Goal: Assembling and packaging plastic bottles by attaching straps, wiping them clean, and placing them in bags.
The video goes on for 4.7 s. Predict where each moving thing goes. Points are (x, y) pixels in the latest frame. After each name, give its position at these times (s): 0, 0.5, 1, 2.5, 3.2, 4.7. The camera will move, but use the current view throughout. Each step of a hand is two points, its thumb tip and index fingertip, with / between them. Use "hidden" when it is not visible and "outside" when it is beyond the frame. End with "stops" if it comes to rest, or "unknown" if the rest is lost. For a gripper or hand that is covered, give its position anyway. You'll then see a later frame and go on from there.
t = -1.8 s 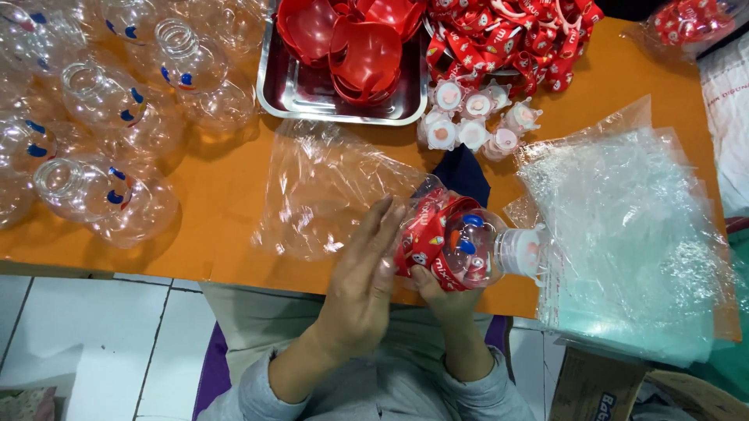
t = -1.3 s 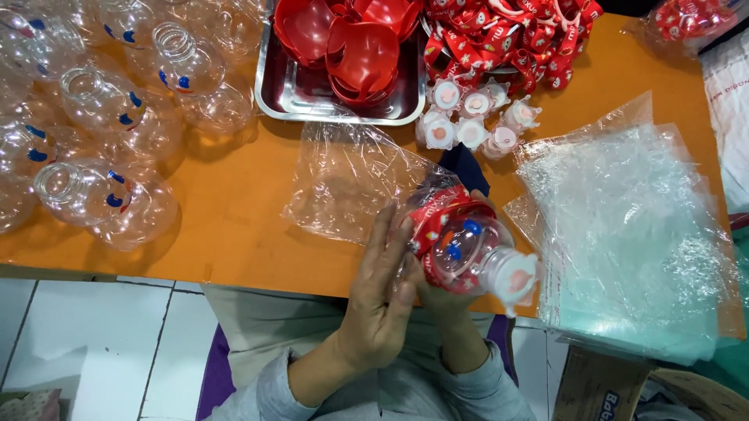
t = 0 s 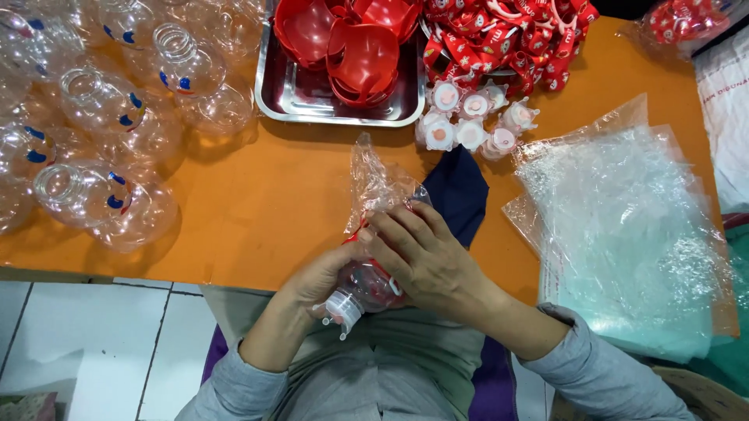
capped clear bottle with red strap and red cape: (372, 267) (370, 270) (366, 265) (348, 241) (349, 232) (364, 220)
clear plastic bag: (380, 193) (379, 199) (366, 200) (353, 178) (348, 166) (359, 200)
left hand: (378, 247)/(391, 242) (374, 255)/(391, 256) (364, 264)/(377, 247) (349, 252)/(341, 213) (325, 251)/(305, 188) (331, 213)/(333, 194)
right hand: (375, 275)/(357, 234) (380, 279)/(349, 235) (419, 225)/(408, 197) (386, 257)/(379, 255) (378, 248)/(386, 239) (411, 207)/(411, 198)

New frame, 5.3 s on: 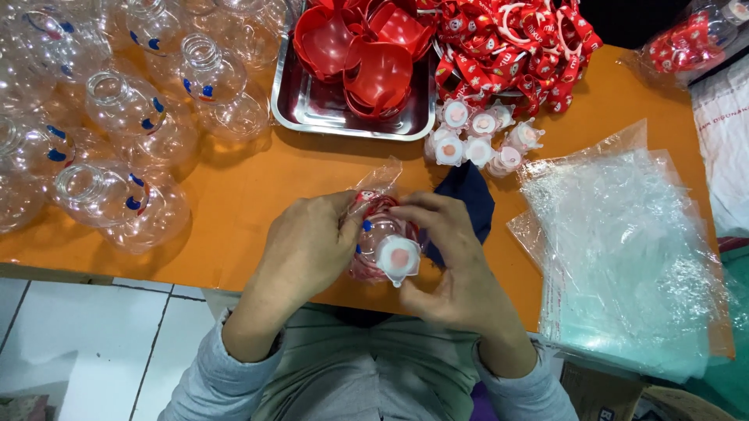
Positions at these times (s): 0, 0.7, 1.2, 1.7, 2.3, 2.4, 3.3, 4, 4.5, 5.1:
capped clear bottle with red strap and red cape: (382, 237) (386, 229) (384, 230) (382, 231) (391, 224) (393, 223) (444, 203) (468, 195) (428, 197) (456, 205)
clear plastic bag: (377, 216) (381, 213) (381, 217) (381, 220) (388, 217) (390, 216) (436, 191) (452, 181) (423, 190) (452, 205)
left hand: (356, 212)/(356, 202) (350, 214)/(350, 199) (346, 234)/(347, 223) (356, 206)/(359, 204) (364, 204)/(381, 194) (369, 203)/(389, 188) (433, 257)/(398, 245) (419, 258)/(395, 239) (465, 254)/(431, 200) (414, 294)/(404, 260)
right hand: (395, 275)/(390, 211) (373, 255)/(388, 200) (372, 266)/(391, 205) (371, 282)/(370, 196) (363, 264)/(387, 202) (368, 258)/(392, 202) (461, 245)/(460, 230) (519, 249)/(487, 196) (478, 236)/(437, 199) (451, 227)/(460, 218)

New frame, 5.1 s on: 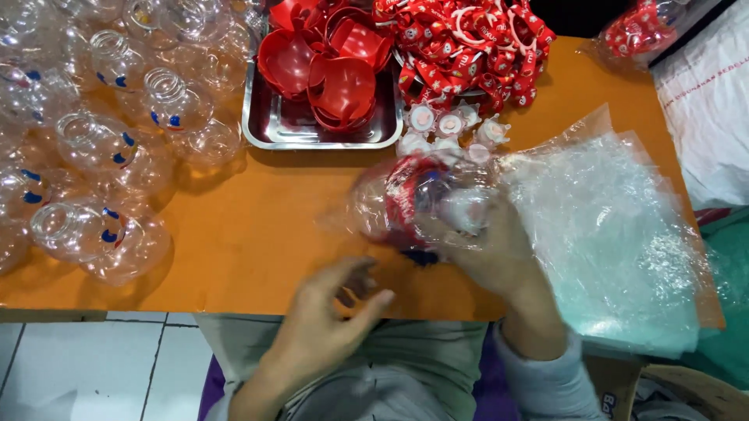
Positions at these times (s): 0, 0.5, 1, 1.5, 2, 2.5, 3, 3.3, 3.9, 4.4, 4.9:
capped clear bottle with red strap and red cape: (419, 203) (361, 221) (330, 223) (360, 222) (346, 219) (351, 229) (338, 235) stops
clear plastic bag: (421, 203) (377, 212) (345, 219) (369, 217) (355, 205) (352, 212) (369, 223) (371, 223) (346, 223) (352, 221) (342, 233)
left hand: (390, 294)/(379, 262) (367, 233)/(354, 187) (326, 215)/(327, 183) (384, 230)/(362, 179) (372, 210)/(365, 186) (385, 221)/(331, 209) (321, 196)/(330, 113) (341, 183)/(352, 185) (283, 211)/(297, 222) (306, 251)/(323, 233) (307, 238)/(309, 234)
right hand: (422, 225)/(431, 216) (347, 242)/(363, 201) (333, 247)/(352, 206) (395, 245)/(376, 195) (391, 217)/(381, 215) (410, 200)/(394, 214) (406, 275)/(430, 187) (396, 235)/(419, 198) (360, 240)/(380, 145) (365, 258)/(361, 212) (357, 251)/(349, 232)

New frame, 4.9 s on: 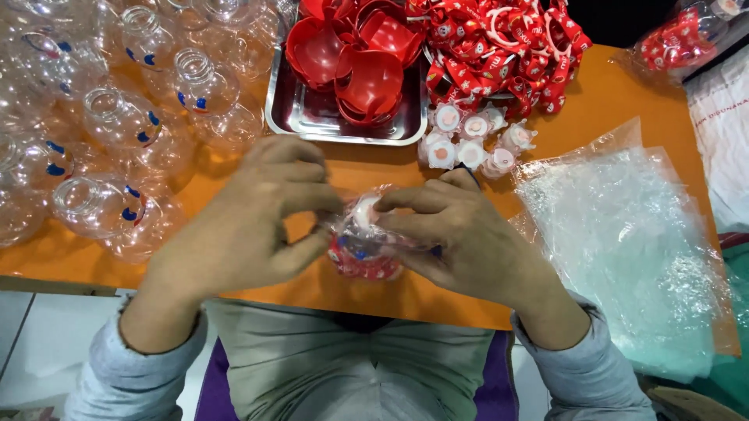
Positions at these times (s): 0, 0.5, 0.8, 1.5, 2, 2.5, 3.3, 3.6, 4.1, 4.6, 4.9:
capped clear bottle with red strap and red cape: (367, 237) (367, 237) (367, 237) (367, 237) (367, 237) (367, 237) (367, 237) (367, 237) (353, 210) (368, 227) (433, 218)
clear plastic bag: (370, 230) (368, 231) (363, 224) (366, 233) (361, 227) (354, 214) (368, 223) (370, 225) (362, 232) (367, 237) (422, 228)
left hand: (336, 232)/(338, 229) (328, 241)/(332, 229) (334, 219)/(328, 219) (323, 195)/(318, 203) (322, 202)/(317, 199) (302, 186)/(302, 202) (318, 208)/(341, 208) (340, 266)/(348, 222) (364, 283)/(342, 208) (359, 290)/(346, 210) (398, 281)/(396, 194)
right hand: (383, 249)/(377, 230) (396, 230)/(403, 233) (403, 211)/(420, 202) (422, 211)/(421, 178) (399, 208)/(410, 205) (416, 179)/(428, 196) (410, 210)/(398, 206) (413, 215)/(397, 210) (419, 243)/(390, 213) (352, 282)/(383, 205) (403, 263)/(440, 194)

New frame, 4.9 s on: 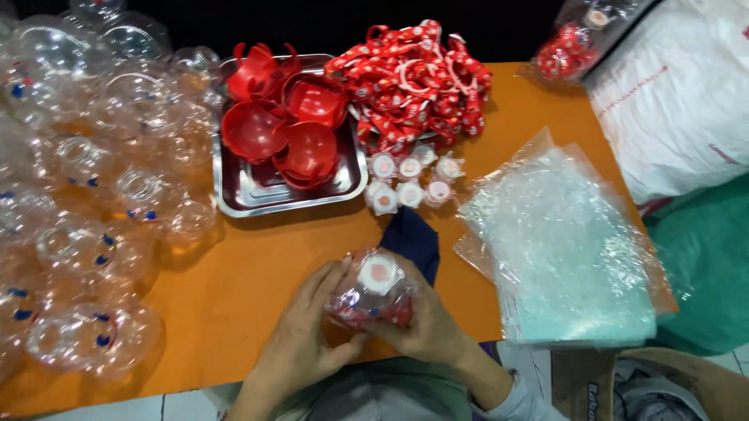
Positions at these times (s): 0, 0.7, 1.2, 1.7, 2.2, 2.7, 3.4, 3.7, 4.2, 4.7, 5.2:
capped clear bottle with red strap and red cape: (372, 292) (563, 62) (524, 58) (527, 43) (509, 62) stops
clear plastic bag: (372, 290) (574, 55) (532, 49) (536, 31) (502, 67) stops
left hand: (366, 336)/(346, 262) (549, 99)/(556, 27) (518, 78)/(510, 53) (512, 69)/(511, 7) (484, 75)/(484, 42) (413, 214)/(421, 197) (396, 245)/(397, 237) (381, 227)/(383, 225) (320, 218)/(323, 213) (198, 264)/(174, 246) (199, 258)/(134, 238)
right hand: (364, 323)/(382, 254) (544, 84)/(590, 50) (518, 73)/(556, 41) (521, 72)/(561, 39) (534, 92)/(547, 60) (443, 214)/(448, 199) (405, 272)/(411, 262) (407, 267)/(412, 264) (340, 261)/(342, 255) (224, 261)/(218, 224) (155, 243)/(165, 171)

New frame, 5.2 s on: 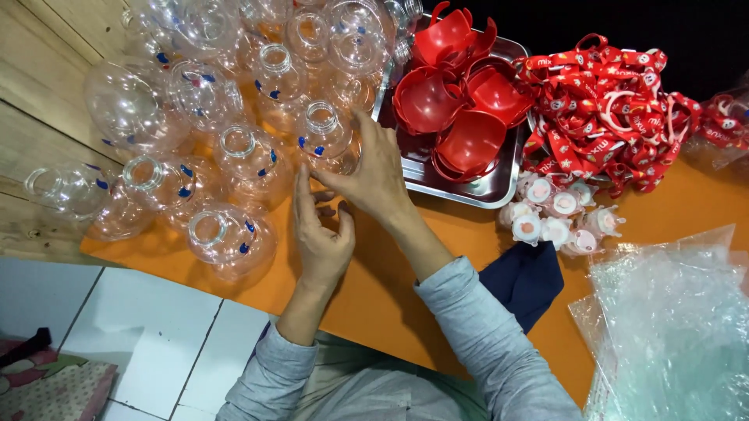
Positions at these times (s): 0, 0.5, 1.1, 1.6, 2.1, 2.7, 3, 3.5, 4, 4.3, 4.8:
uncapped clear bottle with blue eyes: (326, 140) (327, 141) (376, 188) (466, 264) (476, 269) stops
navy blue cloth: (522, 283) (522, 283) (522, 283) (522, 283) (522, 283) (500, 293) (533, 303) (565, 352) (552, 337) (602, 340) (589, 348)
left hand: (338, 206)/(299, 166) (346, 211)/(308, 172) (373, 235)/(334, 192) (482, 284)/(462, 222) (470, 307)/(448, 251) (460, 356)/(457, 334) (509, 371)/(512, 356) (561, 366)/(577, 322) (570, 344)/(598, 341) (619, 341)/(652, 337) (564, 351)/(553, 342)
right hand: (312, 177)/(349, 113) (308, 167)/(337, 130) (359, 209)/(391, 165) (451, 279)/(475, 235) (540, 284)/(592, 266) (520, 290)/(537, 269) (565, 300)/(567, 285) (570, 337)/(562, 340) (572, 346)/(562, 335) (616, 348)/(631, 324) (666, 340)/(659, 326)

